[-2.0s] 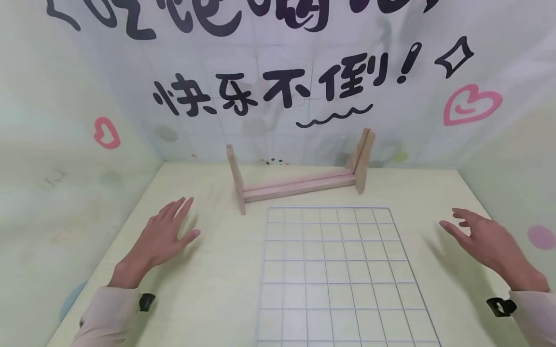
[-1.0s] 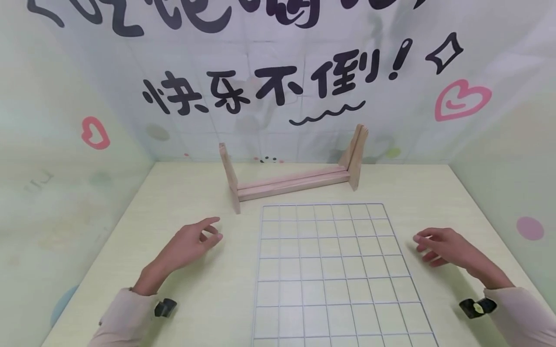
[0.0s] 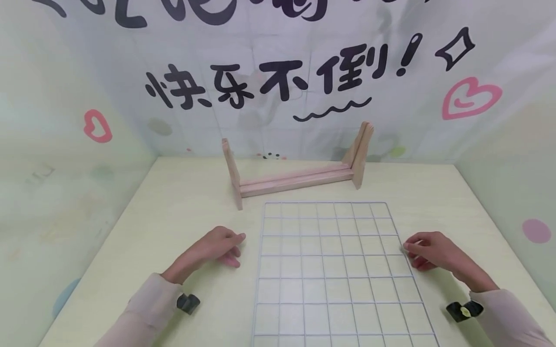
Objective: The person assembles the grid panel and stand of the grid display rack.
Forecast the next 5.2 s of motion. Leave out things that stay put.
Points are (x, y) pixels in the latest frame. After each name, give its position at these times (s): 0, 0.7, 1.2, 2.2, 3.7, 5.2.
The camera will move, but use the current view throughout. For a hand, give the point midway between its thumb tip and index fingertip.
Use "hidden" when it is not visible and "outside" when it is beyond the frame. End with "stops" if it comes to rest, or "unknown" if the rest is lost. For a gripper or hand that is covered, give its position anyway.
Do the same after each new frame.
white wire grid panel: (336, 269) (336, 269) (336, 268) (332, 262) (332, 218) (325, 185)
left hand: (235, 242) (248, 238) (252, 239) (254, 242) (250, 195) (242, 161)
right hand: (396, 246) (392, 247) (391, 247) (388, 245) (399, 196) (393, 170)

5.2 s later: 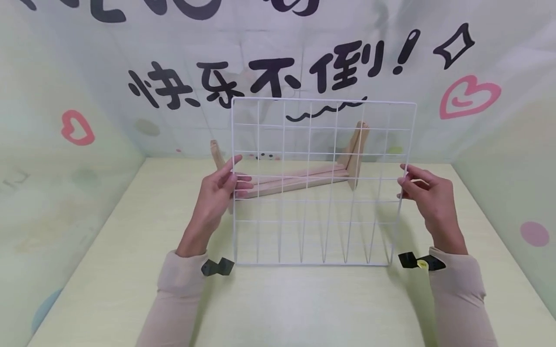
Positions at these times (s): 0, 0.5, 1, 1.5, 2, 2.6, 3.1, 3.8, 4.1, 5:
white wire grid panel: (319, 189) (317, 175) (318, 177) (314, 174) (313, 164) (316, 161) (319, 161) (330, 169) (335, 169) (338, 168)
left hand: (232, 164) (229, 150) (233, 155) (227, 158) (224, 157) (228, 158) (228, 159) (239, 166) (243, 166) (243, 160)
right hand: (389, 172) (392, 163) (393, 161) (395, 158) (395, 153) (326, 173) (312, 172) (311, 173) (318, 171) (321, 170)

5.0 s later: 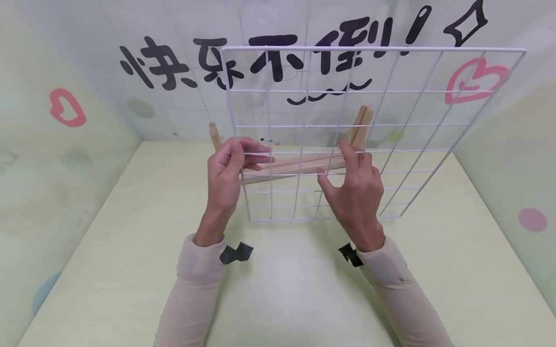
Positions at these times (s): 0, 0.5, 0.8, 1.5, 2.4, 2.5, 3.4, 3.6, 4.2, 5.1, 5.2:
white wire grid panel: (343, 153) (352, 150) (354, 155) (352, 156) (357, 143) (357, 142) (367, 119) (366, 114) (365, 108) (365, 89) (365, 88)
wooden rack stand: (292, 169) (292, 169) (292, 169) (292, 173) (292, 174) (292, 175) (300, 179) (302, 181) (309, 185) (318, 194) (318, 195)
left hand: (243, 144) (198, 131) (195, 133) (212, 148) (213, 151) (213, 151) (224, 156) (227, 157) (232, 159) (240, 166) (241, 166)
right hand: (324, 156) (331, 154) (332, 154) (331, 156) (336, 146) (336, 144) (344, 124) (345, 119) (343, 115) (344, 97) (344, 96)

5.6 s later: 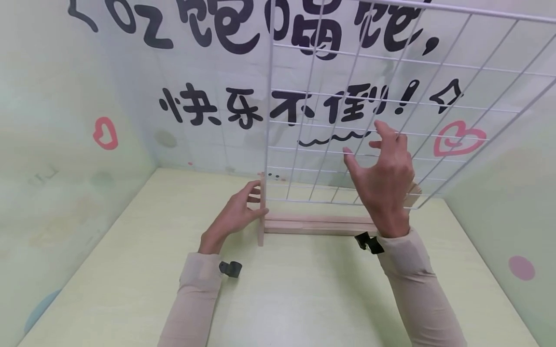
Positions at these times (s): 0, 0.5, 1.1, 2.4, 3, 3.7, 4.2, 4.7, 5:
white wire grid panel: (371, 130) (373, 127) (375, 123) (386, 106) (388, 105) (386, 107) (379, 113) (376, 114) (374, 116)
right hand: (354, 135) (355, 131) (357, 127) (368, 110) (368, 108) (365, 110) (360, 114) (356, 116) (356, 118)

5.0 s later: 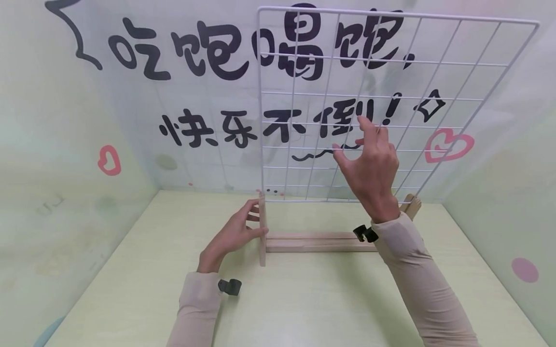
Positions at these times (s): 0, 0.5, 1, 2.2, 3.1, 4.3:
white wire grid panel: (356, 128) (354, 132) (353, 135) (352, 143) (348, 147) (348, 147)
left hand: (259, 215) (259, 215) (259, 215) (259, 214) (264, 177) (262, 180)
right hand: (339, 131) (337, 135) (336, 139) (333, 145) (331, 148) (436, 151)

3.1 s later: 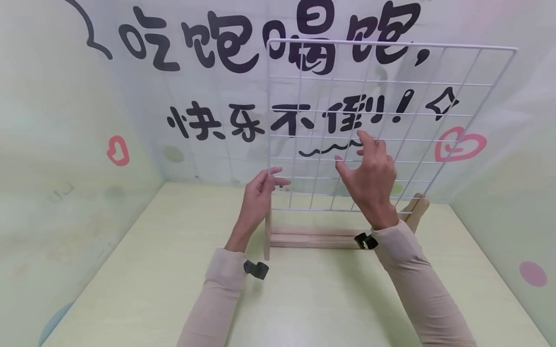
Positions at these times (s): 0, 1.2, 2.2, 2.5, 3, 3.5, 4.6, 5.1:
white wire grid panel: (358, 144) (358, 144) (356, 146) (354, 148) (354, 151) (354, 154) (352, 157) (352, 161)
right hand: (341, 144) (449, 150) (424, 167) (423, 168) (422, 170) (419, 174) stops

